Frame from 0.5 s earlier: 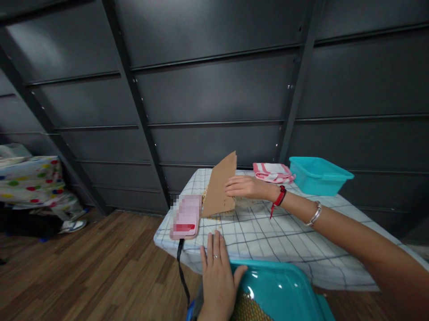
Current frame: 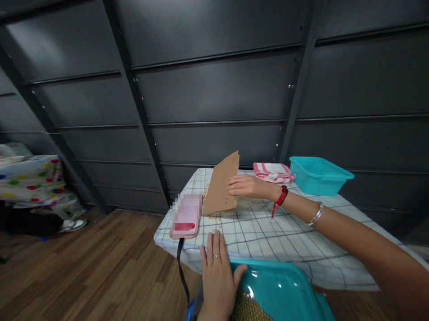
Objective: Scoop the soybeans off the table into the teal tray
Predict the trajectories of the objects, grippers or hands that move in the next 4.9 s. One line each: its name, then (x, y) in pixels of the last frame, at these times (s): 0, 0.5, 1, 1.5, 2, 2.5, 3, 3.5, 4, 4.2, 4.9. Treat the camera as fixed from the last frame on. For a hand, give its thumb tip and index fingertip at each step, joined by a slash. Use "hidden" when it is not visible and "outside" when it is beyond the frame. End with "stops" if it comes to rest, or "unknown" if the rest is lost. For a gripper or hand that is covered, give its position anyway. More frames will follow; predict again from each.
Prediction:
brown cardboard sheet: (222, 185) (223, 187) (229, 187) (224, 181) (233, 178) (227, 182) (225, 186) (231, 182) (230, 194) (237, 193) (234, 194)
right hand: (235, 192)/(228, 195) (236, 193)/(229, 196) (243, 195)/(236, 197) (232, 187)/(226, 190) (242, 183)/(235, 187) (237, 188)/(232, 191) (236, 191)/(230, 193) (244, 189)/(237, 192) (244, 200)/(236, 203) (252, 197)/(244, 201) (250, 199)/(241, 203)

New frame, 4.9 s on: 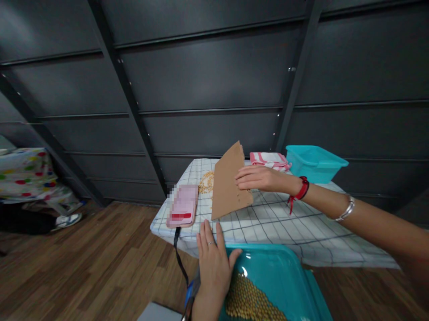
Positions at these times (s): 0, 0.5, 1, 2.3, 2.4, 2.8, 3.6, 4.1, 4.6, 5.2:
brown cardboard sheet: (231, 183) (230, 189) (230, 185) (240, 170) (237, 171) (243, 178) (259, 173) (263, 177) (260, 187) (273, 191)
right hand: (247, 187)/(238, 191) (249, 194)/(239, 198) (248, 193)/(239, 196) (254, 174)/(244, 177) (249, 175)/(240, 177) (251, 186)/(244, 188) (260, 180)/(253, 180) (260, 183)/(254, 182) (257, 193)/(249, 190) (266, 196)/(255, 192)

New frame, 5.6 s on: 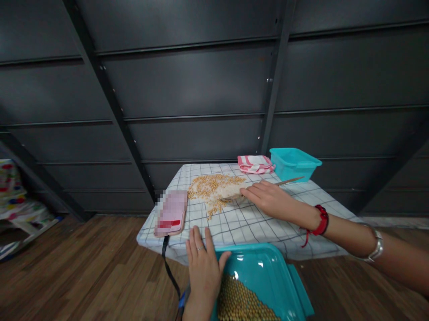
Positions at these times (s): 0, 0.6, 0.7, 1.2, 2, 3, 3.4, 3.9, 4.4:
brown cardboard sheet: (257, 191) (260, 193) (260, 193) (265, 193) (266, 197) (279, 200) (298, 204) (299, 209) (312, 219)
left hand: (228, 249)/(207, 228) (229, 250)/(208, 226) (229, 250)/(208, 226) (230, 251)/(208, 226) (230, 250)/(208, 226) (232, 250)/(209, 228) (230, 248)/(209, 229) (236, 251)/(208, 228) (236, 253)/(207, 228)
right hand: (251, 196)/(242, 193) (255, 200)/(243, 196) (258, 199)/(244, 197) (270, 198)/(255, 199) (271, 204)/(257, 204) (278, 204)/(265, 204) (298, 209)/(280, 207) (314, 215)/(292, 215) (328, 224)/(303, 224)

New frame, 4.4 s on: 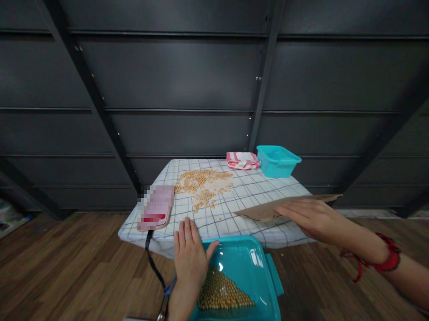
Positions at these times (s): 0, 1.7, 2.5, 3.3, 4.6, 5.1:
brown cardboard sheet: (284, 208) (276, 231) (251, 200) (259, 204) (240, 203) (240, 200)
right hand: (296, 211)/(276, 213) (289, 246)/(275, 241) (258, 206)/(246, 204) (277, 208)/(259, 207) (246, 208)/(237, 208) (245, 205)/(236, 204)

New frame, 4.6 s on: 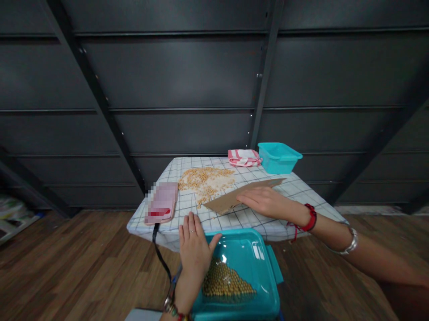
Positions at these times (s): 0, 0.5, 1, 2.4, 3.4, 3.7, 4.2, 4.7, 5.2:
brown cardboard sheet: (241, 195) (242, 193) (253, 201) (251, 190) (255, 194) (252, 191) (260, 198) (255, 206) (250, 207)
right hand: (247, 200)/(239, 200) (245, 197)/(238, 197) (267, 205)/(252, 206) (255, 194)/(248, 195) (266, 198)/(255, 199) (261, 196)/(251, 197) (276, 202)/(260, 204) (273, 209)/(259, 210) (265, 210)/(254, 211)

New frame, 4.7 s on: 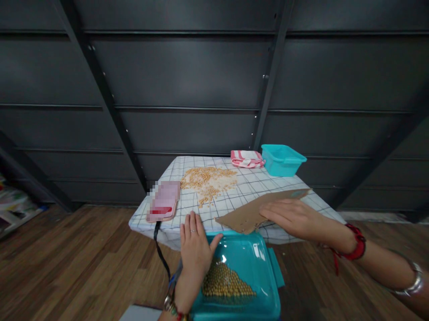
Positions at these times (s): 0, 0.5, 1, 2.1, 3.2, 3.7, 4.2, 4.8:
brown cardboard sheet: (259, 210) (254, 210) (264, 209) (256, 192) (253, 193) (238, 188) (236, 193) (235, 197)
right hand: (277, 213)/(262, 214) (269, 214)/(257, 215) (278, 211)/(263, 215) (261, 195)/(253, 196) (257, 196)/(248, 196) (239, 192)/(233, 193) (234, 199)/(231, 199) (237, 204)/(232, 205)

